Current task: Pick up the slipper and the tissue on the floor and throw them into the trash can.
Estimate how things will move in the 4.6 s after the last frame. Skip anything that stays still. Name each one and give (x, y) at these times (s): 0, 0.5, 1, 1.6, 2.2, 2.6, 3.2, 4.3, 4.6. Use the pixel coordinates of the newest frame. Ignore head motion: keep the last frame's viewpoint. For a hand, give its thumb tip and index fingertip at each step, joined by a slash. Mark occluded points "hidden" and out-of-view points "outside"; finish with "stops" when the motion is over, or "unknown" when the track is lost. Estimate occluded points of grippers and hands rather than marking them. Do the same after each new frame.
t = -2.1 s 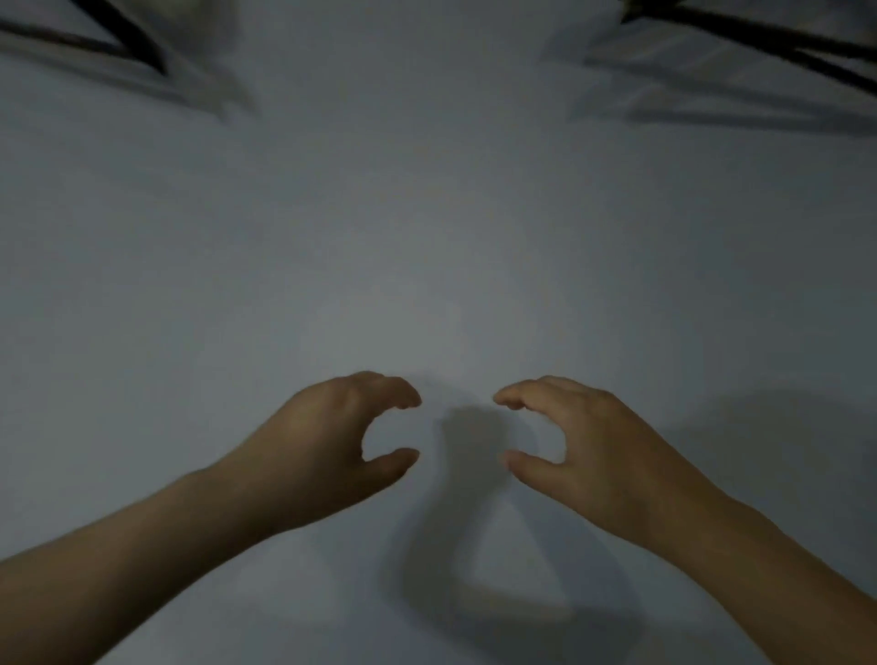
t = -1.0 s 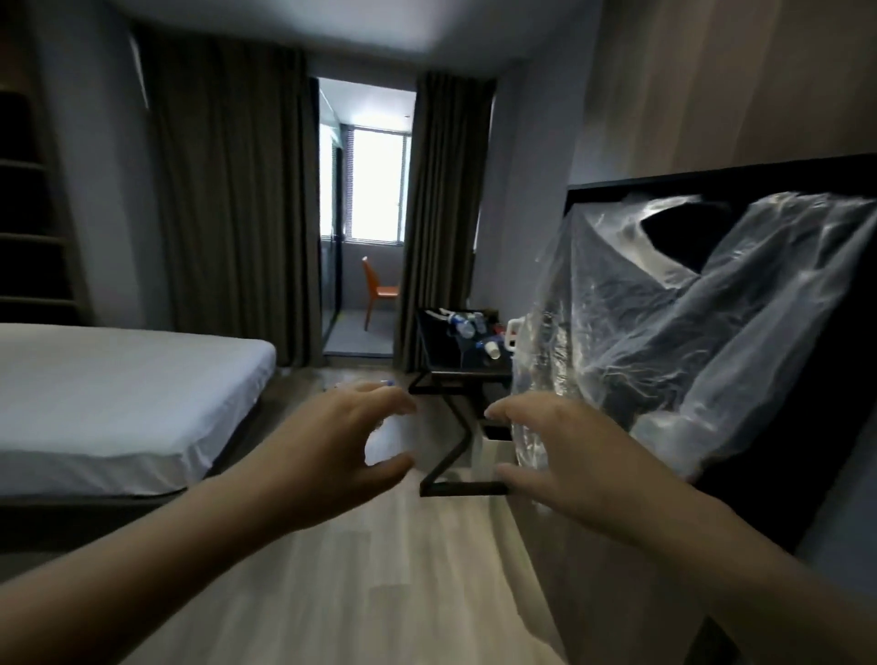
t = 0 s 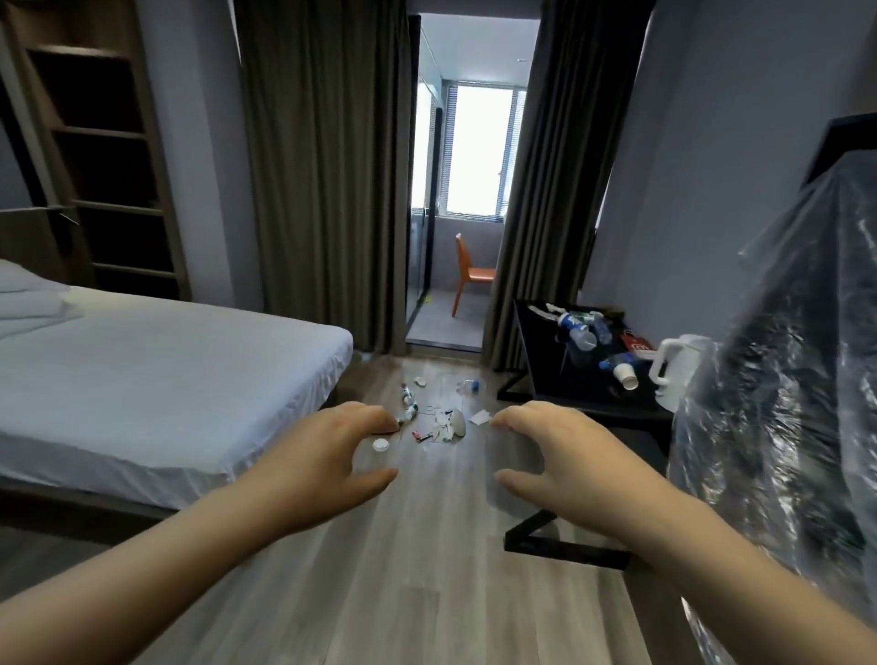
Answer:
left hand: (400, 470)/(403, 426) (365, 362)/(368, 343) (391, 321)/(393, 311) (393, 306)/(393, 302) (427, 297)/(426, 295) (444, 294)/(443, 294) (435, 324)/(435, 325) (434, 421)/(432, 417) (438, 420)/(438, 417)
right hand: (491, 469)/(481, 413) (424, 369)/(425, 347) (436, 332)/(436, 320) (426, 311)/(429, 307) (450, 303)/(452, 302) (461, 301)/(463, 301) (457, 330)/(459, 333) (451, 418)/(454, 412) (453, 420)/(457, 416)

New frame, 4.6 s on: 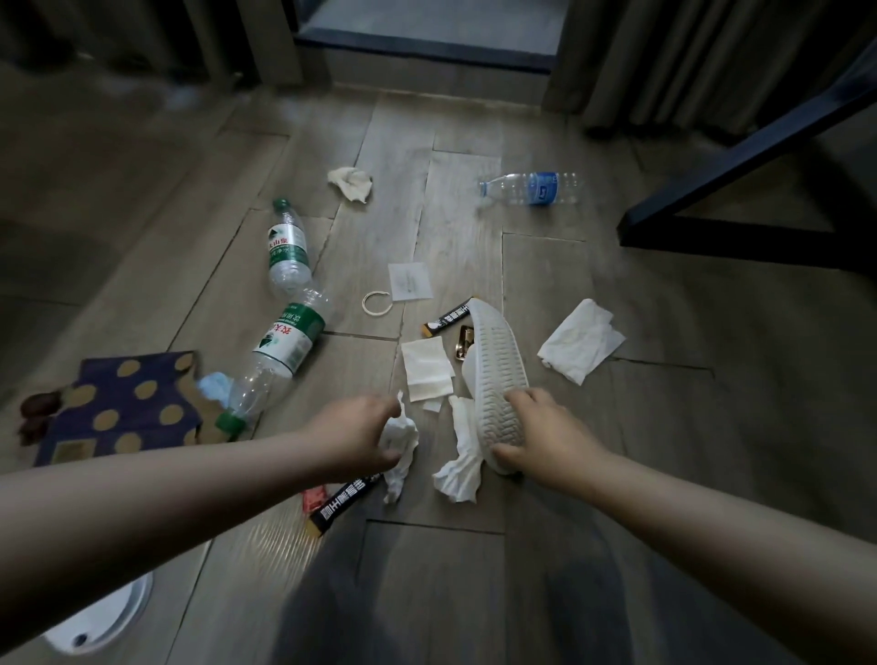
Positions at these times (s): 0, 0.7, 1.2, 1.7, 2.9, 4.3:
bunch of crumpled tissues and wrappers: (418, 446) (418, 446) (418, 446) (406, 456) (412, 457) (441, 430)
left hand: (404, 442)/(405, 406) (366, 483)/(353, 429) (378, 520)/(366, 438) (347, 595)/(381, 462) (390, 514)/(389, 470) (467, 487)/(409, 400)
right hand: (487, 441)/(504, 394) (487, 414)/(513, 368) (489, 431)/(519, 372) (489, 436)/(515, 380) (497, 435)/(519, 378) (509, 428)/(528, 382)

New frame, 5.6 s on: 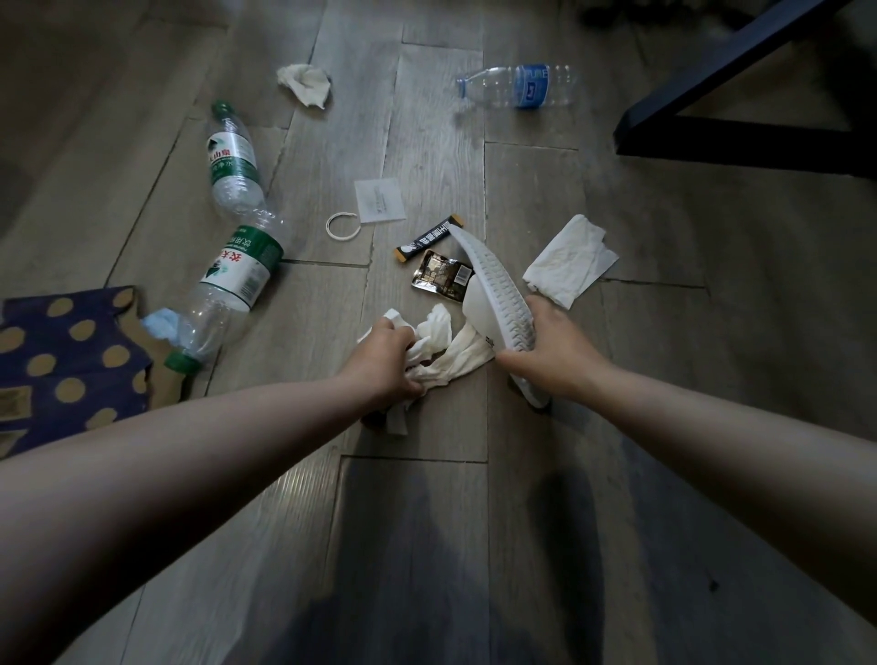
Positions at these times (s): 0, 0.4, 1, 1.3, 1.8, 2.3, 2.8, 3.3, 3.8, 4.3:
white disposable slipper: (499, 308) (501, 307) (497, 320) (494, 316) (494, 316) (494, 316) (484, 311) (478, 314) (517, 307) (521, 285)
bunch of crumpled tissues and wrappers: (425, 352) (428, 352) (416, 341) (404, 333) (396, 335) (406, 327) (379, 329) (379, 325) (380, 310) (390, 284)
flat folded white tissue: (570, 261) (570, 261) (570, 261) (568, 248) (558, 273) (521, 315) (510, 306) (505, 310) (544, 303) (548, 293)
left hand: (424, 390)/(414, 350) (412, 387)/(408, 350) (400, 381)/(398, 343) (388, 373)/(386, 337) (383, 373)/(377, 340) (383, 369)/(377, 339) (360, 370)/(356, 341) (361, 365)/(354, 336) (359, 354)/(351, 326) (385, 332)/(377, 302)
right hand: (493, 352)/(518, 299) (499, 344)/(520, 298) (501, 333)/(537, 291) (529, 278)/(564, 257) (559, 305)/(557, 306) (512, 353)/(530, 324) (462, 352)/(509, 278) (467, 355)/(502, 284) (500, 339)/(539, 273) (503, 324)/(549, 265)

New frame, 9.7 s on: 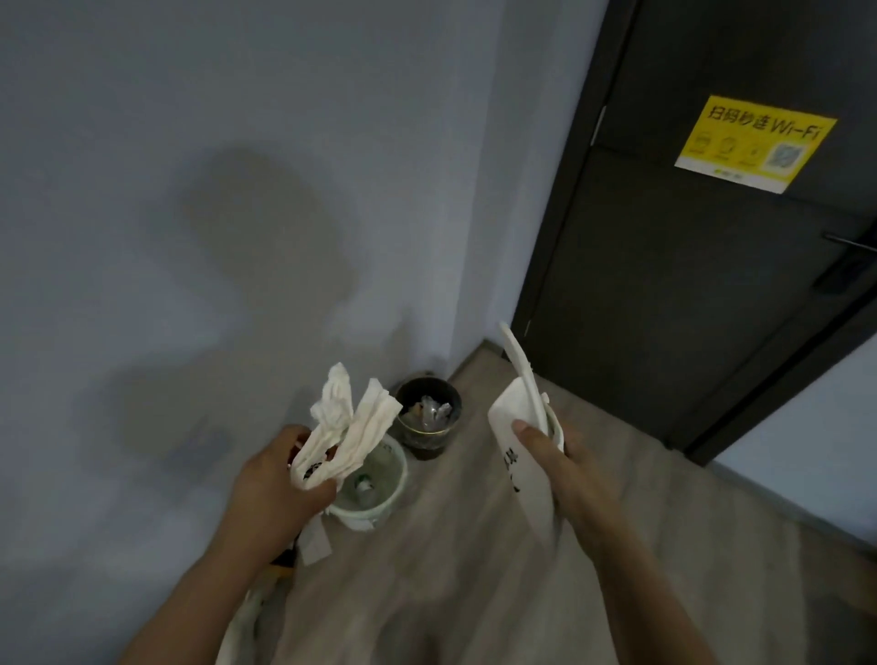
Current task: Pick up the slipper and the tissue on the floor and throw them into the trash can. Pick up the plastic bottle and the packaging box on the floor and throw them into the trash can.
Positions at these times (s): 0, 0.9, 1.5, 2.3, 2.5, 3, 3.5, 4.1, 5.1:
white disposable slipper: (525, 428) (469, 342) (473, 362) (445, 405) (435, 402) (431, 411) (431, 411) hidden hidden
bunch of crumpled tissues and wrappers: (344, 433) (386, 367) (423, 402) (407, 434) (407, 434) (407, 434) (407, 434) hidden hidden
flat folded white tissue: (552, 421) (482, 328) (480, 346) (451, 392) (431, 388) (417, 391) (417, 391) hidden hidden
left hand: (334, 491)/(324, 454) (384, 330)/(377, 315) (429, 359)/(415, 347) (414, 402)/(409, 403) (404, 404)/(402, 404) (401, 387)/(398, 386) (384, 254)/(382, 245) outside unknown
right hand: (515, 426)/(525, 407) (455, 314)/(466, 314) (462, 331)/(469, 335) (433, 379)/(444, 391) (419, 380)/(435, 382) (432, 380)/(435, 376) (418, 251)/(414, 240) outside unknown

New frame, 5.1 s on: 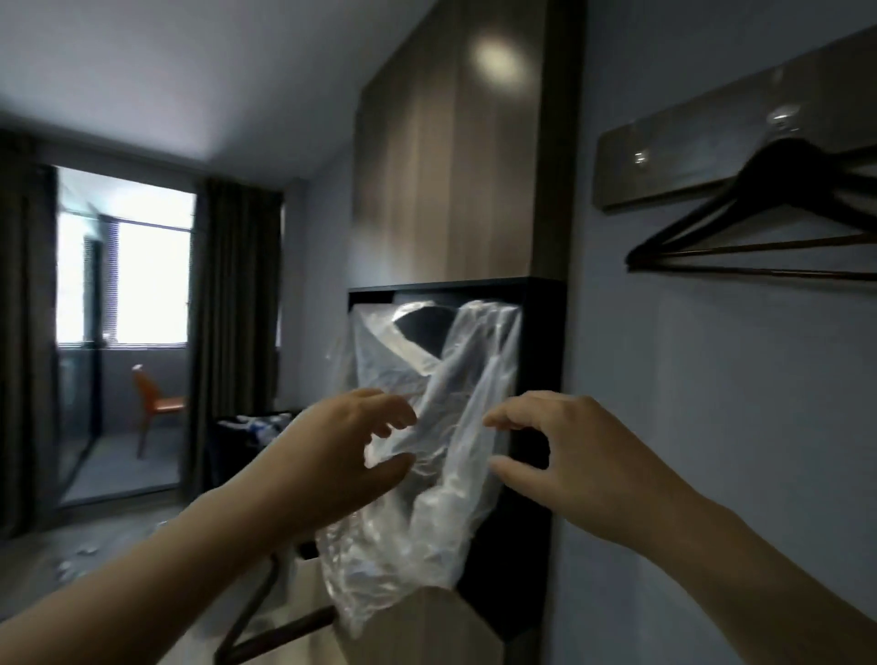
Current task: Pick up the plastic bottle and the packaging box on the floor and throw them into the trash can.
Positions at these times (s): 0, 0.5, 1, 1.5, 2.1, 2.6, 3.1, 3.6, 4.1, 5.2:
left hand: (420, 461)/(426, 424) (189, 431)/(196, 404) (142, 394)/(140, 379) (62, 383)/(64, 371) (74, 386)/(75, 379) (68, 403)/(66, 399) (57, 413)/(56, 410) (83, 413)/(81, 413) (84, 426)/(82, 427) (88, 539)/(77, 543)
right hand: (483, 459)/(475, 420) (246, 420)/(243, 397) (192, 389)/(187, 372) (111, 377)/(108, 365) (111, 382)/(108, 375) (100, 395)/(99, 392) (95, 408)/(96, 407) (117, 414)/(117, 413) (120, 425)/(119, 426) (128, 522)/(125, 520)

